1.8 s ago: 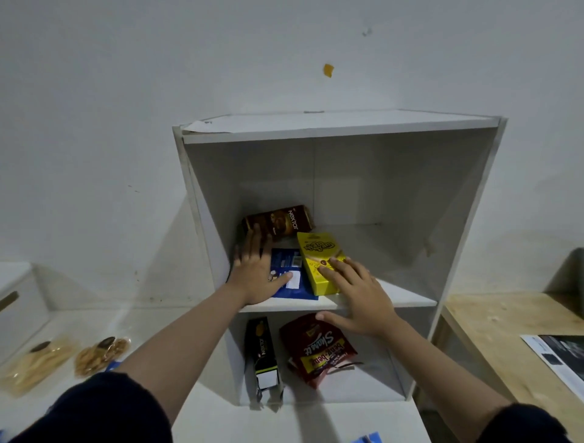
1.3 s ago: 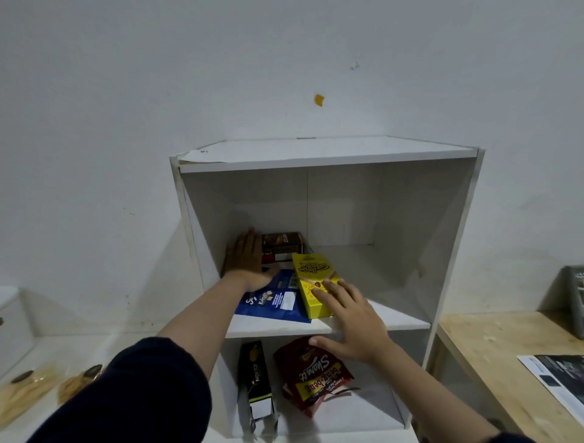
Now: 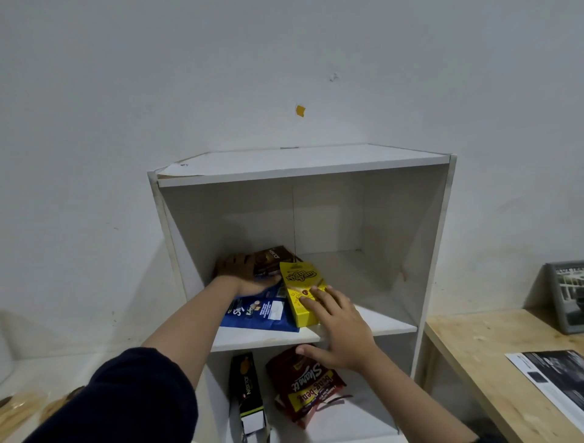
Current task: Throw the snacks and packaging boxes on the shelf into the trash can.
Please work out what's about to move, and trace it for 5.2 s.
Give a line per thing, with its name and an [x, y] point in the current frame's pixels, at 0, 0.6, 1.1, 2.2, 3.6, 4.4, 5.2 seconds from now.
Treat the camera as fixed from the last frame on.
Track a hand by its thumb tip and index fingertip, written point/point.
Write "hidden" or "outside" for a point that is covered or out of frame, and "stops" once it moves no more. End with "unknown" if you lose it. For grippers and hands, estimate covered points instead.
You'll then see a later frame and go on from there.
brown snack box: [265, 261] [255, 280] [247, 304] hidden hidden hidden hidden
blue Kalpa snack pouch: [261, 309] [266, 326] [271, 370] hidden hidden hidden hidden
yellow snack box: [305, 290] [317, 297] [329, 307] hidden hidden hidden hidden
left hand: [282, 278]/[257, 254] [259, 309]/[238, 281] [258, 343]/[221, 323] unknown
right hand: [295, 345]/[302, 294] [312, 361]/[314, 314] [355, 365]/[348, 326] unknown

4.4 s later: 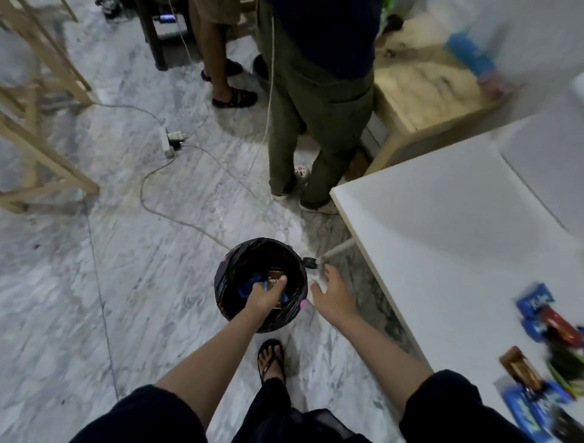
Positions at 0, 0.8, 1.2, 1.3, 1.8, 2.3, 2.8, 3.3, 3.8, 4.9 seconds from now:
left hand: [283, 281]/[274, 288] outside outside outside outside outside outside outside outside outside
right hand: [311, 277]/[324, 261] outside outside outside outside outside outside outside outside outside

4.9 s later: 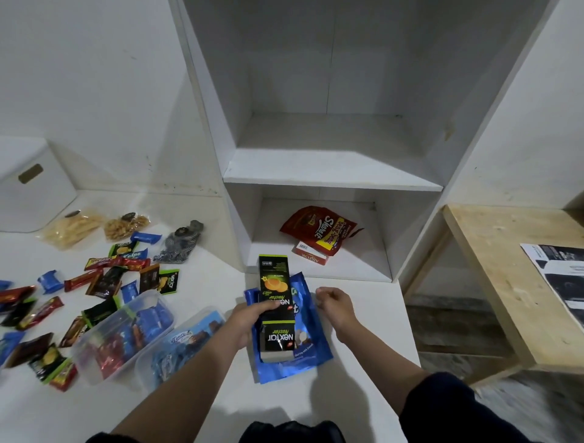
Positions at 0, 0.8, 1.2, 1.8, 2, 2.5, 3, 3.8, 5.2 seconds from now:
black and green Nextar box: [276, 307] [264, 297] [265, 298] [267, 295] [267, 295] [270, 306] [245, 317] outside outside
red snack pouch: [318, 230] [313, 233] [315, 251] [331, 231] [328, 232] [325, 266] [299, 268] outside outside
blue Kalpa snack pouch: [292, 331] [282, 316] [282, 320] [284, 315] [285, 315] [287, 333] [263, 353] outside outside
left hand: [285, 305]/[276, 306] [272, 294]/[264, 295] [272, 292]/[258, 296] [274, 291]/[264, 293] [273, 291]/[265, 293] [277, 302]/[267, 300] [250, 318]/[243, 310] outside outside
right hand: [317, 292]/[315, 295] [317, 261]/[312, 238] [320, 276]/[319, 256] [300, 250]/[329, 245] [311, 256]/[327, 248] [324, 291]/[332, 282] [300, 308]/[303, 300] outside outside

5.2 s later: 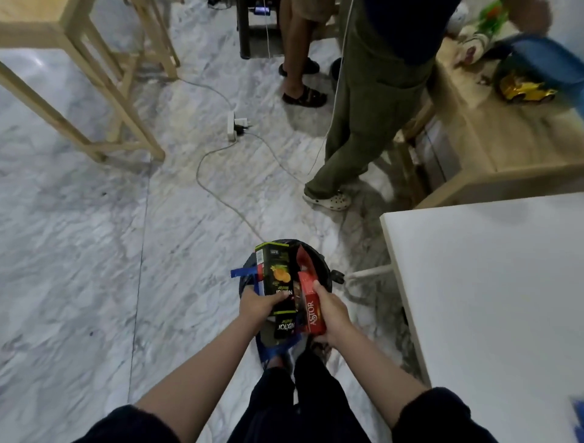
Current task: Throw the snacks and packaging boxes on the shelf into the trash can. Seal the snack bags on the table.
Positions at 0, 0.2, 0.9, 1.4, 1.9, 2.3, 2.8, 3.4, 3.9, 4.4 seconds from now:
black and green Nextar box: [278, 286] [289, 265] [304, 295] hidden hidden hidden hidden hidden hidden hidden
blue Kalpa snack pouch: [272, 315] [272, 282] [294, 300] hidden hidden hidden hidden hidden hidden hidden
left hand: [294, 292]/[274, 289] [294, 265]/[273, 269] [321, 260]/[318, 272] [409, 316]/[394, 310] outside outside outside outside outside outside
right hand: [313, 282]/[305, 300] [321, 264]/[308, 274] [340, 264]/[329, 273] [420, 349]/[397, 353] outside outside outside outside outside outside

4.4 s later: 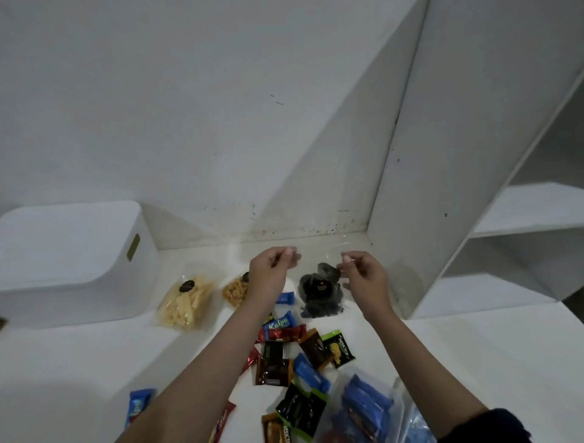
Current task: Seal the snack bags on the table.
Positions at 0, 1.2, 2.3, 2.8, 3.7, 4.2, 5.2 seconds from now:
clear bag of dark snacks: [320, 287] [300, 302] [326, 347] [330, 354] [311, 370] [278, 361] [291, 353]
left hand: [289, 250]/[295, 249] [271, 254]/[283, 259] [317, 292]/[318, 294] [323, 298]/[327, 305] [306, 311]/[310, 323] [267, 309]/[272, 316] [272, 303]/[276, 314]
right hand: [345, 258]/[341, 257] [331, 258]/[332, 266] [342, 301]/[346, 301] [345, 299]/[346, 298] [311, 321]/[317, 325] [287, 317]/[288, 315] [299, 316]/[319, 321]

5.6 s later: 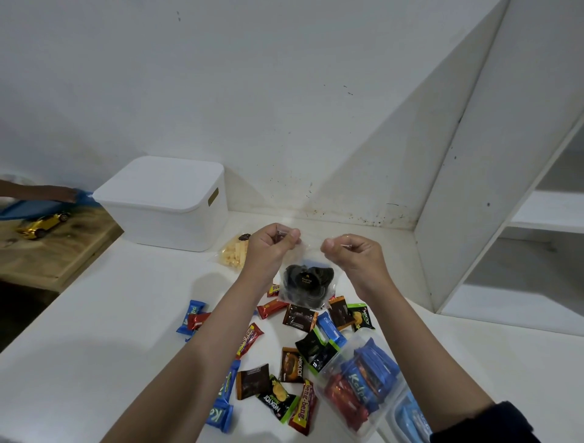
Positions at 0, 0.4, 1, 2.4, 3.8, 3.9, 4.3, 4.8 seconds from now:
clear bag of dark snacks: [307, 278] [300, 280] [296, 283] [303, 289] [322, 284] stops
left hand: [297, 231]/[299, 236] [290, 239]/[291, 243] [283, 235]/[285, 241] [306, 254]/[307, 253] [326, 256]/[327, 257] [328, 258]/[328, 256] [322, 261]/[321, 258] [324, 265]/[325, 257]
right hand: [322, 244]/[325, 248] [317, 246]/[320, 252] [319, 247]/[322, 254] [315, 262]/[314, 262] [321, 273]/[326, 266] [322, 271]/[325, 265] [311, 274]/[324, 267] [326, 273]/[329, 265]

